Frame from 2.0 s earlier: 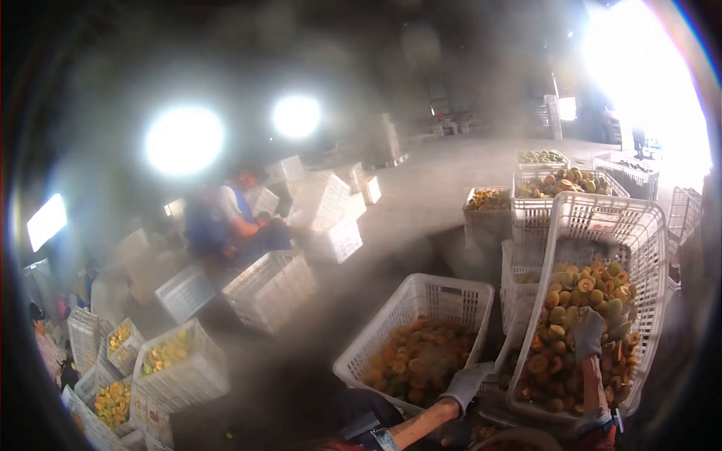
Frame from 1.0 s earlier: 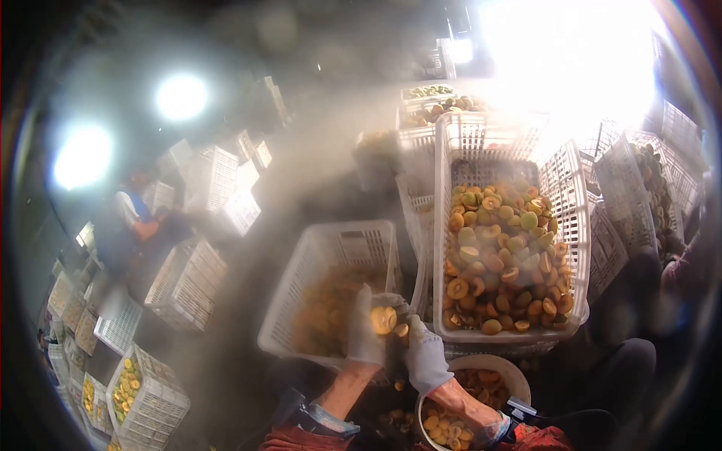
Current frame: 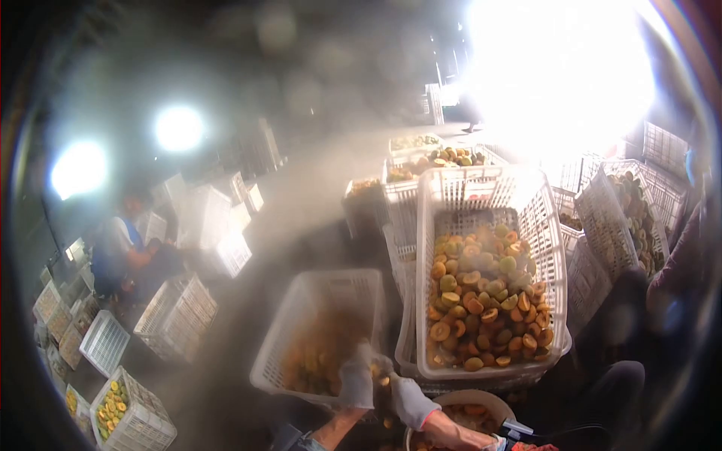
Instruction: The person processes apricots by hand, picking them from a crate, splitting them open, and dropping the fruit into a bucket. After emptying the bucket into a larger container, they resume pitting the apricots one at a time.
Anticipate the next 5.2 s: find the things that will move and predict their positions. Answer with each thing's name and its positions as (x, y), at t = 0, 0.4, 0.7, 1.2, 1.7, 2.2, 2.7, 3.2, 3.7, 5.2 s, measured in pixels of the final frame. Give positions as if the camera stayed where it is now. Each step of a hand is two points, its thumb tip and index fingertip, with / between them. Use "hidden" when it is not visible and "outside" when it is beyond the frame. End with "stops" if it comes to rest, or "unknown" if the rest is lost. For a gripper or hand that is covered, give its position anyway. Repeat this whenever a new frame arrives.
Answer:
apricot half: (376, 371) (375, 384) (373, 389) (378, 388) (382, 386) (369, 388) (377, 382) hidden hidden hidden
left hand: (363, 345)/(384, 363) (367, 357)/(385, 375) (362, 358)/(383, 374) (371, 357)/(387, 367) (369, 359)/(387, 375) (357, 356)/(375, 368) (373, 347)/(393, 376) (366, 340)/(378, 372) (311, 323)/(306, 319) (368, 337)/(385, 339)
right hand: (379, 390)/(379, 386) (377, 401)/(376, 402) (375, 407)/(370, 400) (379, 403)/(375, 392) (379, 417)/(380, 411) (370, 404)/(364, 391) (381, 414)/(378, 408) (370, 403)/(365, 391) (460, 411)/(461, 406) (412, 358)/(413, 346)

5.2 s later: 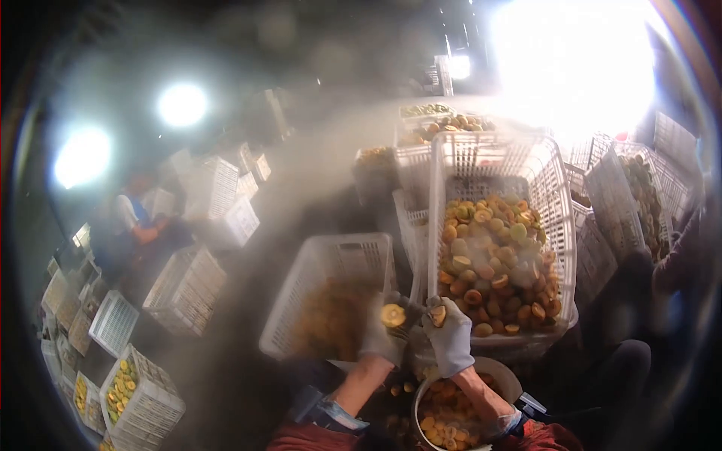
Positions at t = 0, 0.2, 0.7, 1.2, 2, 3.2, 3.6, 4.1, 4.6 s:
apricot half: (393, 316) (394, 315) (408, 323) (399, 332) hidden hidden hidden hidden hidden
apricot half: (438, 315) (416, 331) (410, 339) (404, 346) (459, 361) hidden hidden hidden hidden
apricot half: hidden hidden hidden hidden hidden (452, 328) (422, 311) (426, 319) (415, 325)
apricot half: hidden hidden hidden hidden hidden (470, 316) (463, 313) (433, 329) hidden
left hand: (380, 298)/(396, 300) (378, 293)/(400, 298) (392, 296)/(413, 307) (398, 307)/(412, 331) (363, 293)/(354, 291) (455, 317)/(463, 310) (425, 298)/(435, 292) (417, 293)/(434, 303) (407, 297)/(421, 312)
right hand: (424, 320)/(425, 308) (414, 333)/(418, 325) (411, 335)/(415, 325) (394, 358)/(393, 357) (477, 361)/(474, 354) (453, 327)/(454, 316) (452, 320)/(461, 304) (429, 336)/(435, 327) (419, 342)/(421, 327)

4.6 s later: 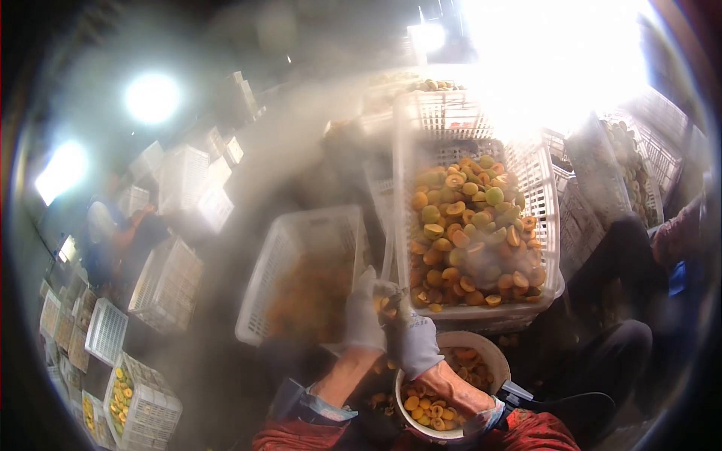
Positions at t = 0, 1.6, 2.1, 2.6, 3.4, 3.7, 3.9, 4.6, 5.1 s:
apricot half: (381, 303) (332, 286) hidden hidden hidden hidden hidden hidden hidden
apricot half: hidden hidden hidden (404, 257) (370, 297) (377, 299) (377, 301) (373, 315) (373, 324)
left hand: (369, 273)/(386, 288) (330, 272)/(322, 260) (358, 282)/(355, 270) (356, 273)/(373, 268) (353, 268)/(381, 273) (357, 271)/(383, 276) (359, 274)/(379, 277) (372, 295)/(384, 304) (363, 283)/(383, 302)
right hand: (390, 321)/(391, 304) (457, 370)/(453, 367) (440, 252)/(441, 246) (416, 256)/(418, 254) (388, 315)/(388, 302) (384, 316)/(387, 304) (380, 314)/(386, 303) (376, 344)/(383, 335) (373, 359)/(377, 360)

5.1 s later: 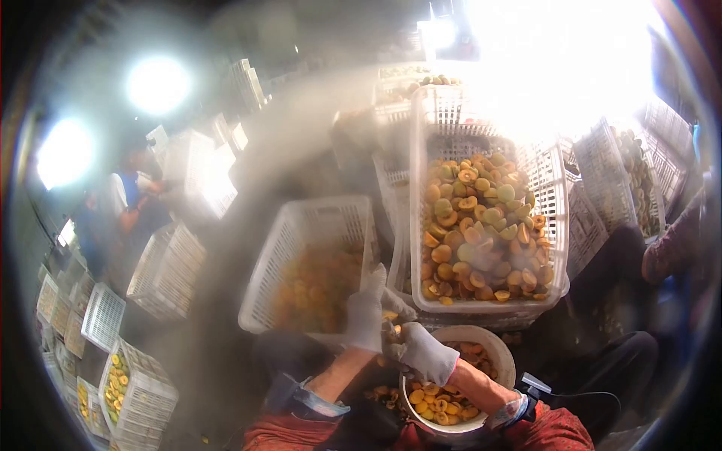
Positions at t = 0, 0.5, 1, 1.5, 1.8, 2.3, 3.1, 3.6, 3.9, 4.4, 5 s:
apricot half: (389, 315) (344, 287) hidden hidden hidden hidden hidden hidden hidden hidden hidden
apricot half: hidden hidden hidden (394, 287) (400, 289) (400, 296) (392, 325) hidden hidden hidden hidden
apricot half: hidden hidden hidden (433, 283) hidden hidden (402, 342) hidden hidden hidden hidden
apricot half: hidden hidden hidden hidden hidden hidden hidden hidden (474, 243) (387, 284) (400, 286)
left hand: (381, 273)/(400, 292) (324, 257)/(339, 261) (404, 270)/(408, 266) (382, 268)/(400, 262) (387, 265)/(409, 271) (392, 272)/(407, 290) (389, 275)/(382, 305) (368, 272)/(364, 272) (398, 269)/(415, 271) (370, 267)/(392, 265) (389, 267)/(404, 266)
right hand: (385, 350)/(389, 352) (440, 371)/(432, 365) (474, 271)/(474, 268) (430, 288)/(433, 275) (408, 310)/(416, 293) (398, 328)/(401, 314) (412, 355)/(409, 350) (479, 255)/(484, 249) (474, 248)/(473, 239) (404, 299)/(411, 285) (407, 305)/(412, 288)

